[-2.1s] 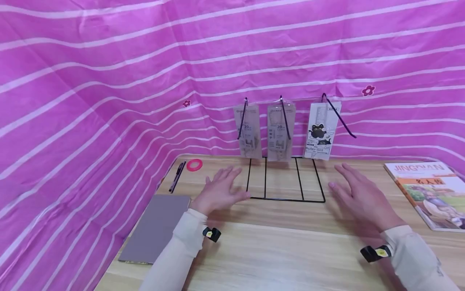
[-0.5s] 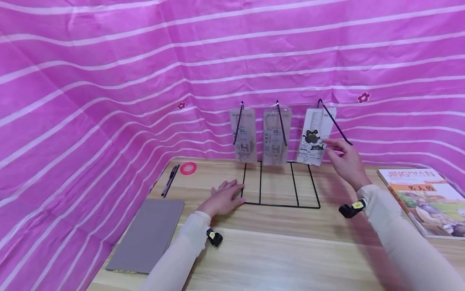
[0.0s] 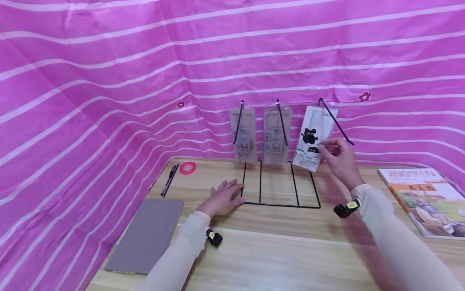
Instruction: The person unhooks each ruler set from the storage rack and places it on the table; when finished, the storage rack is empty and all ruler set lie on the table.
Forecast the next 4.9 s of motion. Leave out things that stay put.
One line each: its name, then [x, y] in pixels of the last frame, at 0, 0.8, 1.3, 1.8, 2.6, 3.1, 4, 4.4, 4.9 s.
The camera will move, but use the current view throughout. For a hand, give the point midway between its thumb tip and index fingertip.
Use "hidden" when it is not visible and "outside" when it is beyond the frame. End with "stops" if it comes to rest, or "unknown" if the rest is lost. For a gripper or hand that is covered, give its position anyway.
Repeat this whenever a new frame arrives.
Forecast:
white ruler set with black cat print: [312, 139] [329, 153] [345, 171] [360, 188] [397, 195] [393, 200] [379, 198] [377, 198] [374, 198]
right hand: [320, 146] [340, 152] [357, 169] [373, 186] [415, 195] [398, 190] [383, 190] [382, 197] [384, 192]

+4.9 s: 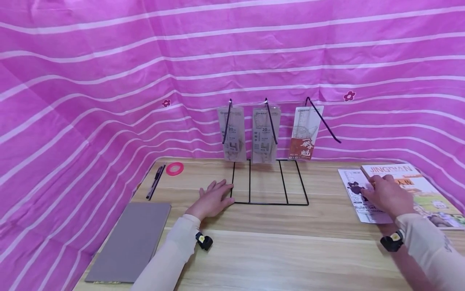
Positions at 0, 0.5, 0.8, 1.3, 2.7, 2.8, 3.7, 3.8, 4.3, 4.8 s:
red and white ruler set: [305, 133] [305, 133] [305, 133] [305, 133] [317, 154] [318, 155] [333, 169] [334, 170] [343, 176] [351, 181]
right hand: [367, 187] [333, 170] [321, 164] [308, 149] [323, 155] [325, 157] [343, 173] [345, 174] [355, 182] [363, 188]

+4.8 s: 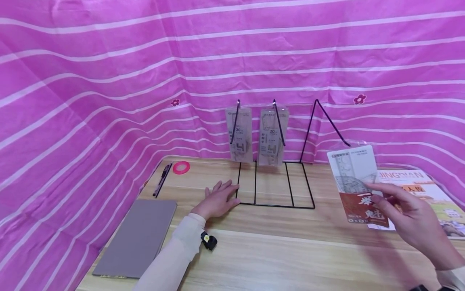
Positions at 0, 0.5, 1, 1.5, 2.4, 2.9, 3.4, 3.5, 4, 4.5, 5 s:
red and white ruler set: [359, 185] [366, 194] [371, 192] [345, 196] [335, 193] [334, 194] stops
right hand: [372, 193] [380, 204] [382, 195] [349, 189] [343, 191] [343, 195] [341, 197] [336, 199] [313, 200] [304, 197] [304, 199]

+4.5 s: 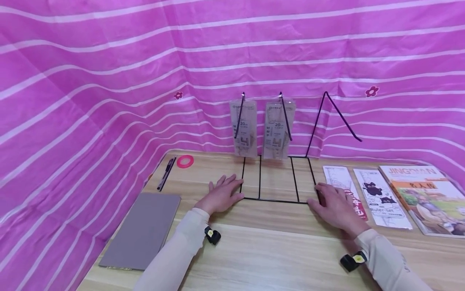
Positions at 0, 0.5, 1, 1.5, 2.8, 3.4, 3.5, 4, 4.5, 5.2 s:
translucent 20 cm ruler set: [278, 130] [278, 130] [278, 130] [278, 130] [280, 136] [290, 144] [293, 147] [302, 165] [311, 178] [343, 213]
right hand: [310, 193] [310, 194] [308, 193] [299, 173] [287, 144] [301, 147] [303, 150] [315, 166] [325, 185] [357, 215]

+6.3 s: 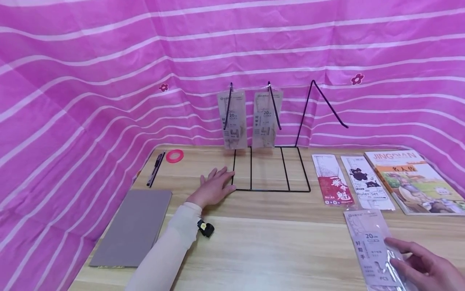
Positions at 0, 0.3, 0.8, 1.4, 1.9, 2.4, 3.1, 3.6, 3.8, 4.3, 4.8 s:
translucent 20 cm ruler set: [376, 251] [375, 251] [371, 249] [364, 260] stops
translucent 20 cm ruler set: [266, 120] [266, 120] [266, 120] [266, 120] [266, 120] [266, 120] [266, 120] [264, 128] [265, 130] [271, 139] [277, 153]
right hand: [386, 252] [382, 256] [380, 256] [381, 244] [354, 199] [300, 154] [273, 135] [273, 132] [277, 133] [283, 134] [288, 149]

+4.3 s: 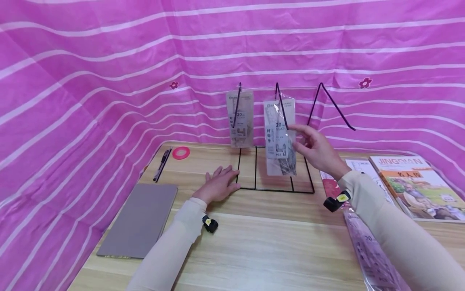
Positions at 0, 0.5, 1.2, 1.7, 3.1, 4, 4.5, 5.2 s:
translucent 20 cm ruler set: [280, 137] [285, 152] [293, 171] [302, 179] [326, 243] [320, 239] stops
right hand: [290, 135] [295, 149] [306, 171] [319, 181] [330, 234] [325, 234] [328, 223] [319, 189]

